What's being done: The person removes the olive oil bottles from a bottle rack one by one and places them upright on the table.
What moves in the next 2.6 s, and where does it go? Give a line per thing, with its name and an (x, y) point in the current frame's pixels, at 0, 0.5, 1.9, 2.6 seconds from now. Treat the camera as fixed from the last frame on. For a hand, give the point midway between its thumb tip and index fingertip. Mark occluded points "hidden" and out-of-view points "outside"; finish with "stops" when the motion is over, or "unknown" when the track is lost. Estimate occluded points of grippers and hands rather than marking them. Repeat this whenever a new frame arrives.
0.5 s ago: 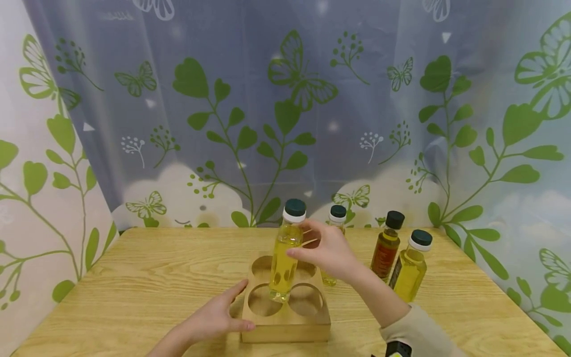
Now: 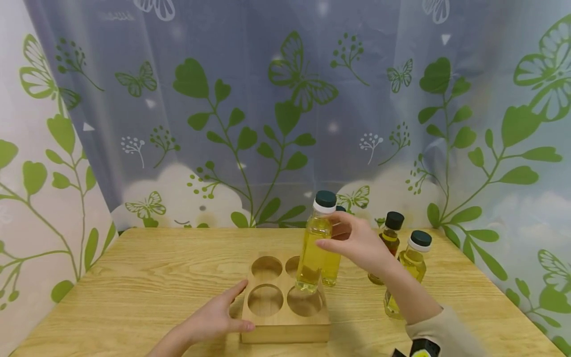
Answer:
clear yellow olive oil bottle with green cap and white collar: (315, 245) (340, 250) (338, 275) hidden
right hand: (317, 229) (342, 231) (339, 257) unknown

